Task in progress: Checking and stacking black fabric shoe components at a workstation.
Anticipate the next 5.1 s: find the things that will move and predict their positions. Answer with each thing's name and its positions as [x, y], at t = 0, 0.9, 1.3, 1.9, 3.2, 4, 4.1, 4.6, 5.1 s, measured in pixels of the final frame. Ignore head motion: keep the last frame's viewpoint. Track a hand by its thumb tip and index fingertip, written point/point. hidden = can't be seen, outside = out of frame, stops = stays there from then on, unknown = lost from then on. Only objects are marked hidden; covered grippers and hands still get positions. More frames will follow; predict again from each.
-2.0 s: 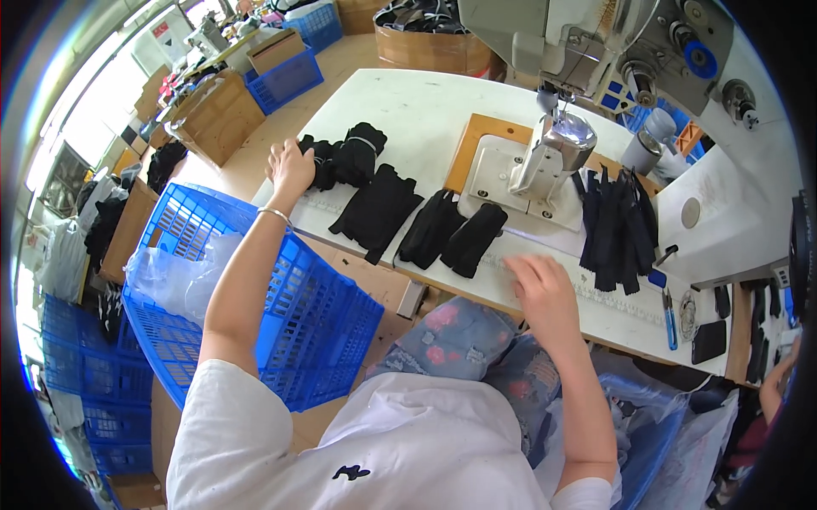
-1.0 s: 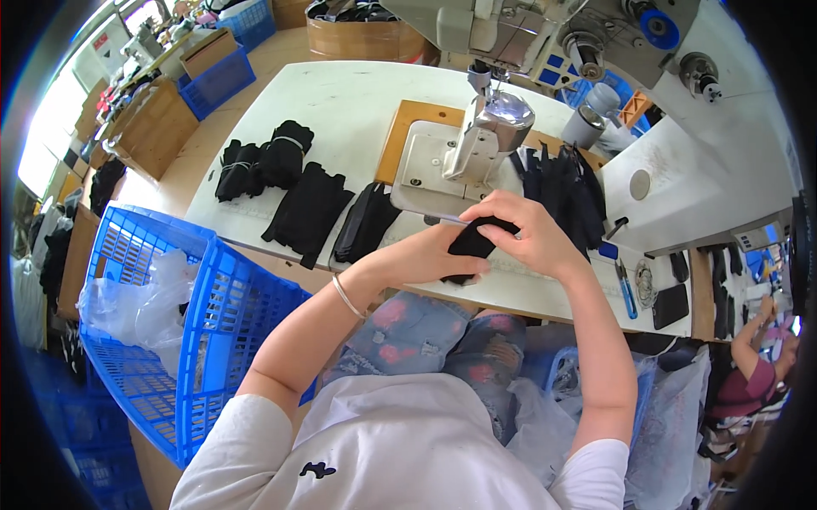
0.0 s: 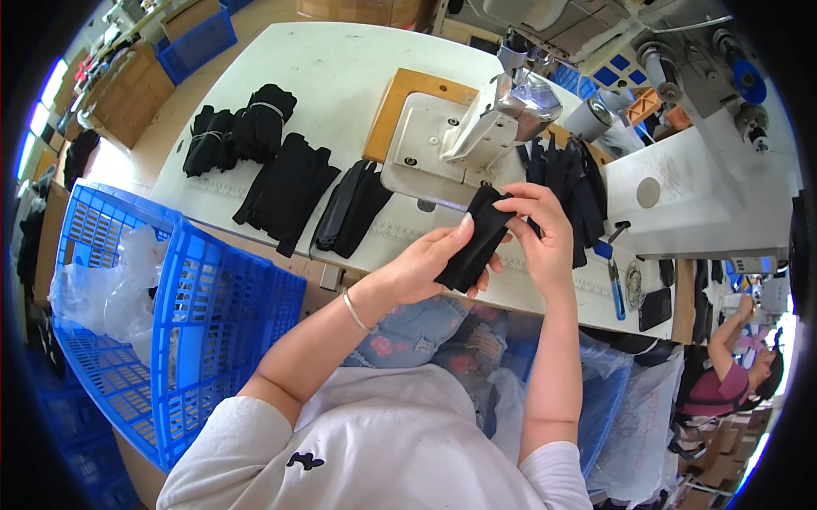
stack of black fabric strips: [475, 238] [472, 245] [478, 247] [489, 252] [467, 230] [474, 227] [477, 230] [462, 226] [471, 233]
left hand: [469, 216]/[503, 239] [462, 208]/[506, 231] [472, 221]/[500, 249] [478, 226]/[505, 241] [451, 208]/[484, 213] [479, 243]/[482, 207] [479, 247]/[481, 210] [461, 224]/[481, 203] [476, 232]/[494, 218]
right hand: [509, 219]/[499, 204] [519, 224]/[500, 215] [510, 233]/[489, 209] [531, 263]/[522, 256] [470, 226]/[503, 193] [481, 226]/[490, 222] [488, 226]/[493, 225] [514, 230]/[517, 214] [498, 214]/[512, 198]

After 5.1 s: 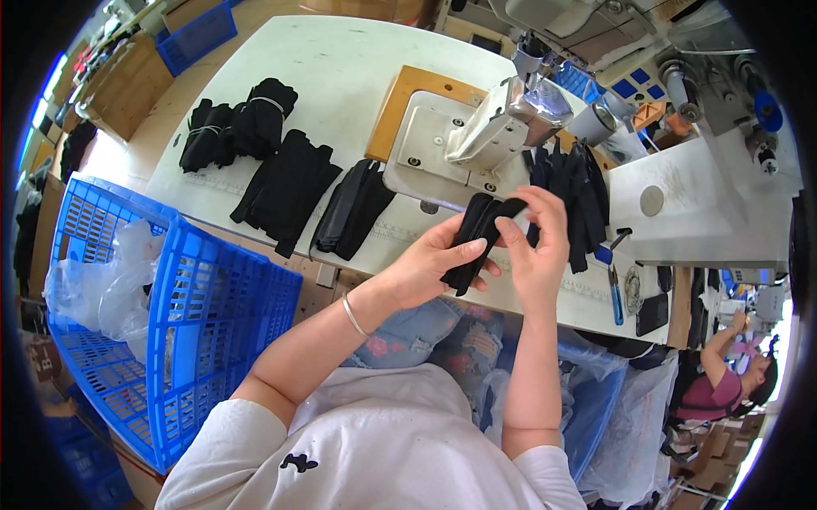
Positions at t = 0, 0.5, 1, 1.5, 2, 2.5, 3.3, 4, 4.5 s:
stack of black fabric strips: [475, 237] [475, 234] [456, 223] [459, 225] [466, 225] [468, 226] stops
left hand: [480, 237]/[497, 222] [480, 234]/[497, 224] [455, 208]/[478, 202] [457, 211]/[479, 206] [469, 222]/[486, 213] [470, 221]/[483, 211] [475, 227]/[488, 218] [472, 227]/[488, 223] [464, 215]/[489, 217]
right hand: [503, 218]/[517, 203] [497, 230]/[509, 216] [541, 240]/[547, 228] [515, 235]/[516, 225] [494, 223]/[504, 196] [508, 221]/[516, 211] [492, 225]/[503, 218] [507, 231]/[516, 218] [505, 230]/[515, 208]

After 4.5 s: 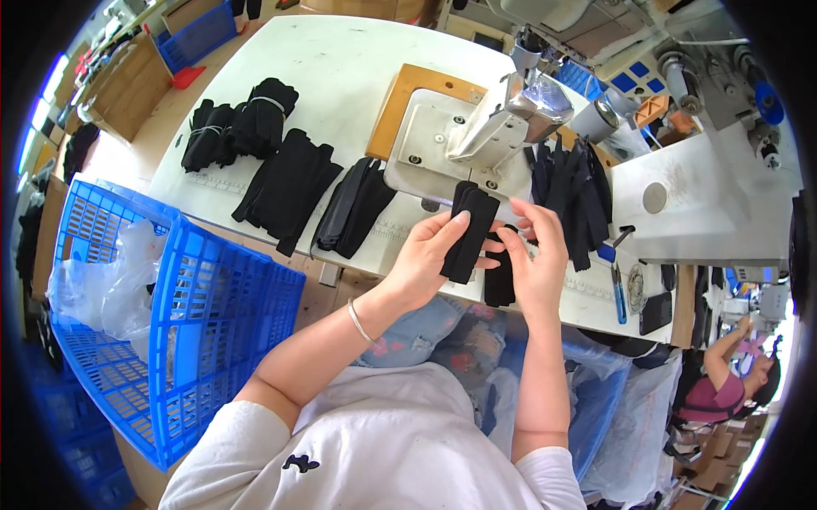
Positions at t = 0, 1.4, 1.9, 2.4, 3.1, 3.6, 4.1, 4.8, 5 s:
stack of black fabric strips: [468, 229] [472, 237] [488, 268] stops
stack of black fabric strips: [354, 207] [354, 207] [354, 207] [364, 192] [445, 232] [460, 230] [452, 226] [438, 221] [431, 216]
left hand: [463, 213]/[488, 215] [469, 218]/[491, 222] [464, 254]/[475, 247] [363, 213]/[344, 182] [431, 229]/[449, 215] [469, 253]/[478, 249] [468, 250]/[467, 245] [449, 231]/[467, 221] [437, 212]/[458, 215]
right hand: [505, 228]/[515, 206] [507, 222]/[517, 217] [545, 219]/[543, 208] [521, 229]/[524, 213] [466, 239]/[487, 191] [475, 227]/[491, 180] [464, 229]/[469, 201] [476, 214]/[474, 199] [476, 211]/[478, 199]

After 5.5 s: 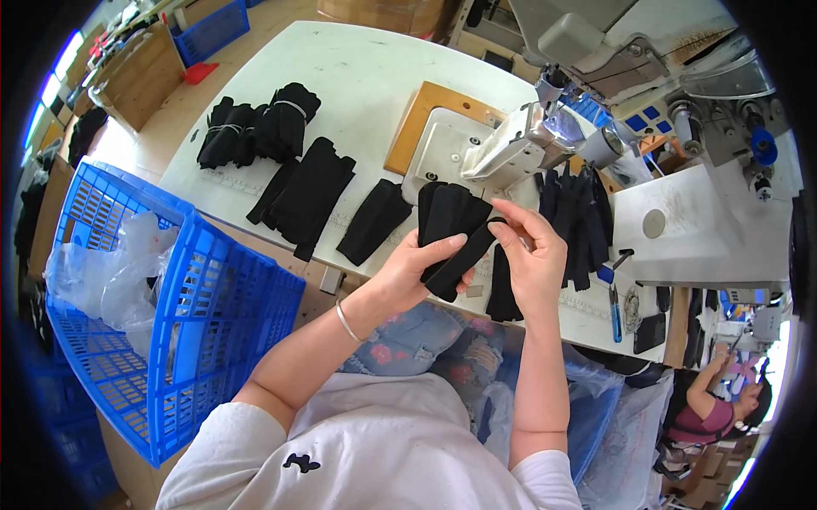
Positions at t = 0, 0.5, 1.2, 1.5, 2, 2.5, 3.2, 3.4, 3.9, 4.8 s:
left hand: [458, 235]/[473, 237] [449, 213]/[485, 226] [459, 233]/[477, 246] [464, 239]/[476, 254] [453, 228]/[482, 246] [457, 235]/[472, 241] [457, 227]/[469, 223] [455, 223]/[472, 226] [463, 236]/[479, 227] [463, 238]/[477, 235]
right hand: [492, 226]/[498, 202] [561, 232]/[563, 224] [475, 234]/[491, 204] [472, 234]/[485, 217] [494, 232]/[496, 228] [481, 235]/[490, 227] [559, 236]/[562, 225] [546, 250]/[544, 237] [558, 233]/[562, 211] [491, 238]/[499, 218]

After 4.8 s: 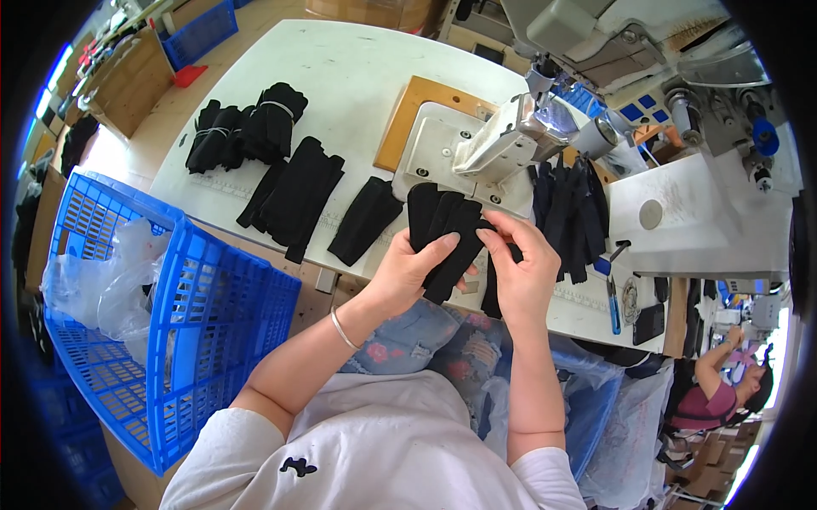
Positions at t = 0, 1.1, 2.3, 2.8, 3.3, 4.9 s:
stack of black fabric strips: [494, 283] [494, 283] [494, 283] [494, 283] [494, 283] [520, 265]
stack of black fabric strips: [444, 235] [443, 234] [442, 231] [445, 232] [438, 233] [366, 218]
left hand: [454, 234]/[468, 231] [456, 236]/[467, 227] [453, 225]/[467, 224] [462, 236]/[474, 234] [451, 232]/[466, 236] [492, 301]/[483, 276]
right hand: [483, 233]/[490, 212] [479, 234]/[491, 208] [524, 245]/[529, 223] [481, 232]/[489, 221] [501, 237]/[511, 229] [498, 258]/[510, 233]

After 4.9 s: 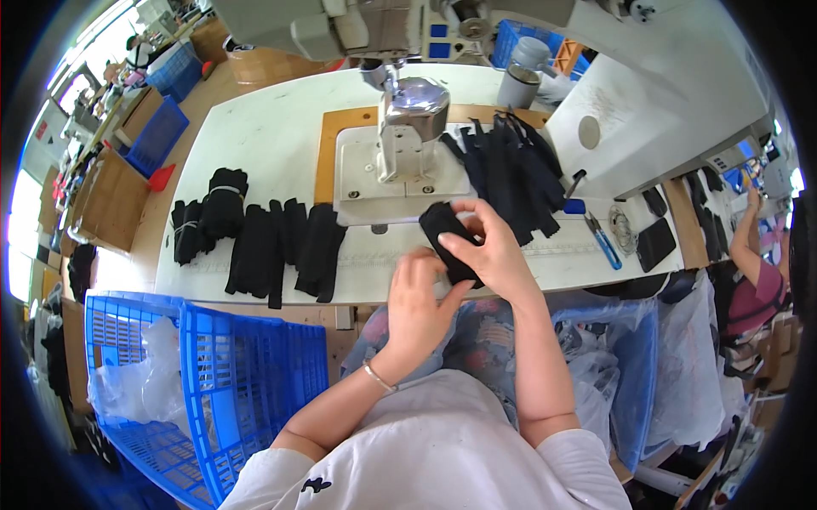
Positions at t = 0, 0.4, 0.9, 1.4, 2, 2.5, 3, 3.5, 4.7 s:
stack of black fabric strips: [451, 242] [471, 236] [465, 248] [460, 250] [484, 274] [436, 292] [395, 271] [403, 316] [431, 310]
rubber band: hidden hidden hidden hidden hidden [442, 265] [429, 280] [504, 241] [425, 300]
left hand: [460, 285]/[436, 265] [466, 264]/[461, 240] [470, 266]/[470, 247] [462, 264]/[464, 247] [488, 304]/[494, 266] [451, 309]/[437, 269] [421, 284]/[398, 255] [418, 337]/[420, 304] [429, 310]/[433, 271]
right hand: [441, 243]/[449, 214] [470, 238]/[469, 214] [589, 224]/[595, 213] [628, 221]/[629, 222] [499, 251]/[497, 242] [489, 343]/[459, 296] [487, 303]/[482, 313] [519, 246]/[504, 228] [521, 263]/[473, 249]

